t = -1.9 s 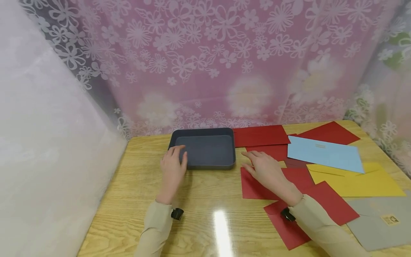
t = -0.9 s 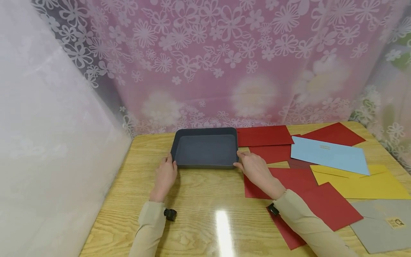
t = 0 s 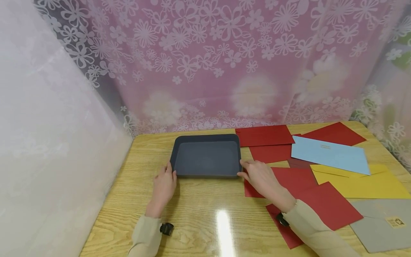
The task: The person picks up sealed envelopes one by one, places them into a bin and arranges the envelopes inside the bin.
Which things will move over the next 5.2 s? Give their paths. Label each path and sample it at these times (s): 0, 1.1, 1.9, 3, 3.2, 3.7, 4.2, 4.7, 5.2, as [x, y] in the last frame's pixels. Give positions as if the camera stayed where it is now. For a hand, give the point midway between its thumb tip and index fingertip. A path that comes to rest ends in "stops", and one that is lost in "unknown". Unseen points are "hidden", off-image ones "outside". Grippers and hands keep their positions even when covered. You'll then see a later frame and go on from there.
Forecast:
dark gray tray: [206, 156] [208, 167] [208, 169] stops
red envelope: [315, 214] [315, 214] [315, 214] [315, 214] [315, 214] [315, 214] [309, 211] [308, 211] [298, 208]
left hand: [178, 166] [178, 178] [178, 182] [190, 188] stops
right hand: [244, 169] [247, 181] [249, 184] [250, 183] [259, 176] [294, 193] [300, 201] [300, 199] [291, 191]

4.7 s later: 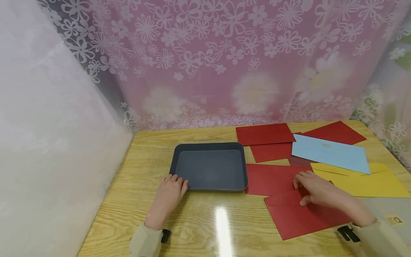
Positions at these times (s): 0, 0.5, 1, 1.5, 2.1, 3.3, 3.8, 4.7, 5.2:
red envelope: [308, 209] [298, 206] [279, 180] [244, 153] [214, 152] [210, 177] stops
right hand: [300, 197] [291, 189] [280, 165] [256, 137] [226, 141] [222, 165] [238, 161] [274, 174] [274, 177]

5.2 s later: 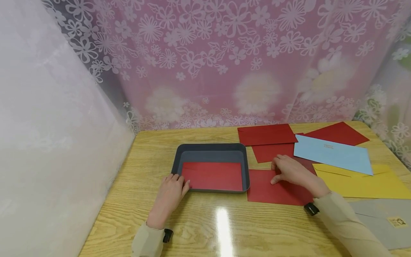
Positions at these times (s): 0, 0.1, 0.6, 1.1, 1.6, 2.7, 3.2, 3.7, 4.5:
red envelope: [283, 187] [283, 188] [288, 181] [296, 168] [281, 155] [214, 169] [211, 174] [215, 179] [219, 180]
right hand: [276, 177] [276, 178] [276, 166] [280, 151] [270, 138] [219, 156] [225, 162] [237, 166] [261, 153]

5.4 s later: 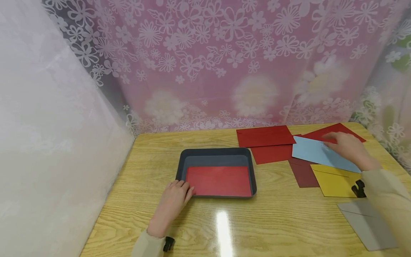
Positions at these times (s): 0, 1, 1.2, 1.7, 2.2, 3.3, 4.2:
light blue envelope: [329, 155] [327, 160] [329, 159] [346, 152] [341, 146] [250, 148] [219, 169]
right hand: [326, 141] [331, 150] [331, 145] [343, 134] [329, 126] [257, 132] [227, 155]

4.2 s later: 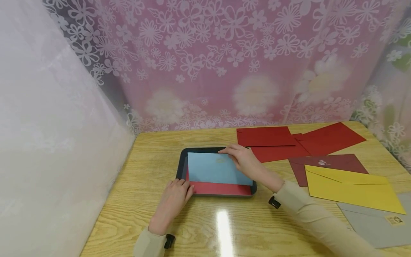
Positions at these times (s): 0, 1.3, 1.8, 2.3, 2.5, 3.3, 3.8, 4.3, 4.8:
light blue envelope: [220, 168] [219, 180] stops
yellow envelope: [351, 188] [351, 188] [351, 188] [351, 188] [351, 188] [351, 188] [346, 186] [341, 177] [333, 171]
right hand: [228, 154] [261, 148] [298, 148] [335, 157] [344, 165] [342, 179] [334, 174] [325, 158] [317, 154]

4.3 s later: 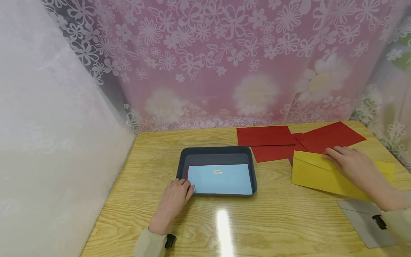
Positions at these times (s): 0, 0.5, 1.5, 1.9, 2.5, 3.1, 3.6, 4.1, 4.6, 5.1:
yellow envelope: [342, 176] [333, 170] [266, 157] [241, 155] [225, 164] [219, 177] stops
right hand: [326, 157] [317, 153] [261, 139] [245, 138] [228, 148] [224, 164] [238, 163] [270, 150] [307, 146] [323, 156]

